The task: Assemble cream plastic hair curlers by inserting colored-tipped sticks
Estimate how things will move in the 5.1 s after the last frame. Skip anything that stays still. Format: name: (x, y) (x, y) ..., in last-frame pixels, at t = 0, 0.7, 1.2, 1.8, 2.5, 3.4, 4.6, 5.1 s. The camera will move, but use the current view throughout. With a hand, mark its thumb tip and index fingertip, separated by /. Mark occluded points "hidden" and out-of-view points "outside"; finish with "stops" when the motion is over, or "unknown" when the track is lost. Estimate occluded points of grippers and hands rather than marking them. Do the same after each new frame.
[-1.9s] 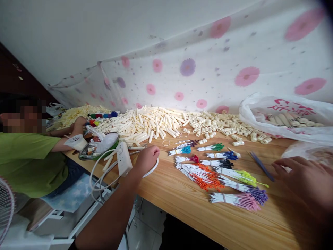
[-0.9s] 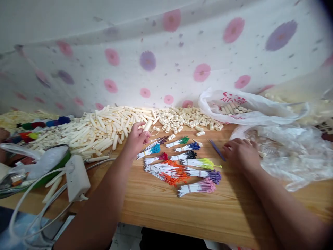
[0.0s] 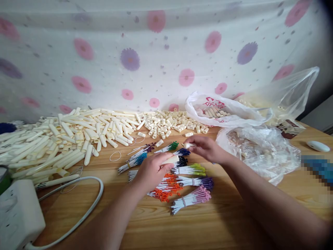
cream plastic tube: (170, 160) (173, 169) (185, 182) (185, 181) (184, 183) (179, 170) (170, 155) (109, 136)
cream slotted cap: (188, 145) (189, 163) (201, 178) (201, 178) (198, 181) hidden (175, 148) (104, 127)
left hand: (171, 163)/(175, 155) (179, 172)/(182, 164) (192, 186)/(194, 182) (191, 185)/(194, 183) (193, 187)/(194, 186) (185, 175)/(181, 177) (169, 156)/(165, 160) (112, 136)/(119, 143)
right hand: (188, 147)/(184, 145) (187, 166)/(188, 165) (199, 154)/(184, 151) (201, 162)/(182, 155) (198, 162)/(182, 154) (185, 167)/(187, 168) (177, 145)/(175, 141) (143, 147)/(145, 143)

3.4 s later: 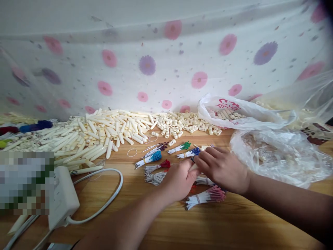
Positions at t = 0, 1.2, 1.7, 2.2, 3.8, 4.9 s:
cream plastic tube: (193, 167) (184, 152) (131, 132) (140, 135) (176, 157) (179, 157)
cream slotted cap: hidden (190, 146) (128, 124) (137, 127) (182, 158) (188, 161)
brown-tipped stick: hidden hidden hidden hidden (226, 156) (196, 160)
left hand: (200, 172)/(196, 175) (184, 153)/(180, 157) (135, 132)/(139, 139) (150, 134)/(149, 138) (180, 164)/(182, 163) (184, 163)/(186, 156)
right hand: (200, 165)/(201, 167) (192, 144)/(189, 140) (157, 145)/(159, 142) (159, 138)/(160, 141) (237, 164)/(241, 154) (205, 164)/(198, 161)

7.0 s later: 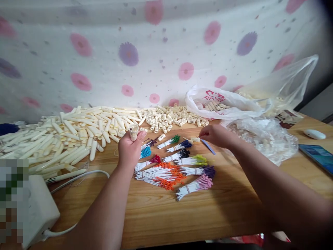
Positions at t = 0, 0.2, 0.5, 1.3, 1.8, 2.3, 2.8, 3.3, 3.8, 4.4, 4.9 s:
cream plastic tube: (133, 137) (136, 135) (136, 137) (145, 140) (166, 153) (162, 152) (166, 156) (169, 151) (170, 151) (169, 148) (145, 137)
cream slotted cap: (135, 131) (137, 129) (140, 128) (151, 134) (173, 146) (167, 152) (172, 161) (178, 155) (181, 151) (179, 147) (149, 129)
light-blue-tipped stick: hidden hidden hidden (161, 151) (179, 154) (203, 145) (200, 159) (189, 152) (182, 150) (177, 148) hidden
left hand: (145, 132)/(143, 136) (146, 132)/(145, 135) (144, 139)/(141, 142) (152, 147)/(152, 148) (177, 158)/(173, 162) (174, 152)/(172, 155) (176, 155)/(175, 158) (173, 157)/(174, 150) (177, 155)/(174, 150) (176, 152)/(170, 148) (154, 138)/(151, 141)
right hand: (203, 137)/(199, 140) (179, 148)/(177, 150) (150, 149)/(148, 151) (171, 146)/(170, 149) (184, 157)/(181, 153) (216, 150)/(216, 149) (210, 165)/(205, 170) (197, 154)/(191, 155) (192, 151)/(188, 152) (186, 146)/(184, 150) (178, 147)/(176, 149)

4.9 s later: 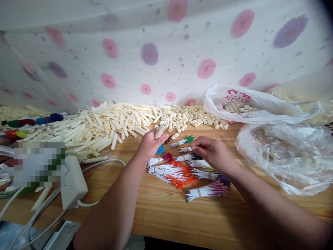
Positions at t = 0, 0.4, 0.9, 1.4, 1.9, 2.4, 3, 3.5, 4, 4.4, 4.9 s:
cream plastic tube: (158, 133) (157, 150) (159, 149) (177, 154) (177, 152) (175, 152) (180, 156) (183, 152) (185, 151) (185, 150) (162, 139)
cream slotted cap: (163, 126) (165, 147) (167, 145) (188, 151) (179, 144) (181, 155) (186, 163) (193, 158) (196, 154) (196, 151) (167, 134)
light-blue-tipped stick: hidden hidden hidden hidden (177, 142) (178, 156) (184, 161) (190, 156) hidden hidden hidden
red-tipped stick: hidden hidden (180, 150) (193, 156) (194, 154) (259, 167) (212, 166) (201, 157) (197, 153) (193, 151) hidden
left hand: (168, 135)/(164, 138) (159, 161)/(159, 160) (164, 159)/(161, 159) (187, 159)/(181, 163) (190, 158)/(189, 163) (186, 151)/(185, 151) (189, 156)/(189, 156) (188, 161)/(189, 149) (192, 158)/(187, 150) (192, 156)/(186, 148) (172, 141)/(167, 145)
right hand: (191, 147)/(188, 149) (165, 153)/(164, 154) (191, 147)/(193, 151) (196, 155)/(193, 155) (198, 155)/(195, 156) (260, 179)/(261, 174) (222, 172)/(213, 173) (212, 160)/(206, 162) (208, 155)/(206, 158) (205, 152)/(201, 156) (190, 159)/(187, 163)

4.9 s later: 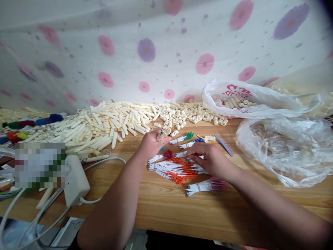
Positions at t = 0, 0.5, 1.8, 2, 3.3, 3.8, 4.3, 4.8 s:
cream plastic tube: (161, 136) (161, 158) (175, 149) (175, 148) (176, 151) (177, 152) (181, 148) (182, 148)
cream slotted cap: (166, 131) (171, 158) (183, 144) (182, 141) (182, 154) (183, 158) (190, 152) (194, 152)
orange-tipped stick: hidden hidden (186, 153) (188, 148) (237, 160) (209, 162) (198, 153) (197, 151)
left hand: (170, 138)/(166, 142) (162, 172)/(163, 173) (184, 157)/(181, 161) (184, 155)/(181, 158) (186, 151)/(185, 153) (187, 153)/(186, 156) (188, 161)/(189, 146) (189, 155)/(188, 148)
right hand: (189, 155)/(186, 159) (164, 159)/(166, 160) (189, 154)/(187, 151) (194, 146)/(190, 144) (248, 166)/(251, 163) (216, 168)/(209, 168) (209, 157)/(200, 153) (208, 153)/(204, 152)

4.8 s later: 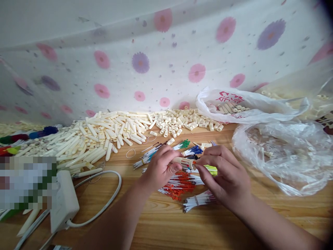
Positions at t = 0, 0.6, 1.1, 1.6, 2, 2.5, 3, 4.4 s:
cream plastic tube: (177, 160) (177, 158) (176, 156) (182, 157) (172, 162) (169, 159) (171, 162) (174, 164)
cream slotted cap: (188, 164) (188, 159) (187, 157) (189, 156) (176, 159) (171, 154) (173, 161) (181, 165)
red-tipped stick: hidden hidden hidden hidden (176, 156) (170, 152) (170, 159) hidden
orange-tipped stick: (190, 164) (187, 159) (186, 157) (181, 157) (178, 157) (172, 152) (172, 157) (180, 165)
blue tweezers: (220, 152) (220, 152) (220, 152) (220, 152) (215, 146) (223, 169) hidden (221, 183)
left hand: (183, 168)/(183, 159) (183, 165)/(181, 154) (182, 162)/(179, 152) (183, 160)/(180, 163) (187, 168)/(174, 169) (184, 163)/(183, 161) (188, 167)/(184, 168) (183, 165)/(184, 167)
right hand: (202, 165)/(197, 166) (196, 162)/(195, 165) (194, 160)/(192, 161) (225, 147)/(222, 147) (217, 147)/(216, 147) (214, 157)/(207, 152) (222, 169)/(213, 160) (198, 177)/(195, 178)

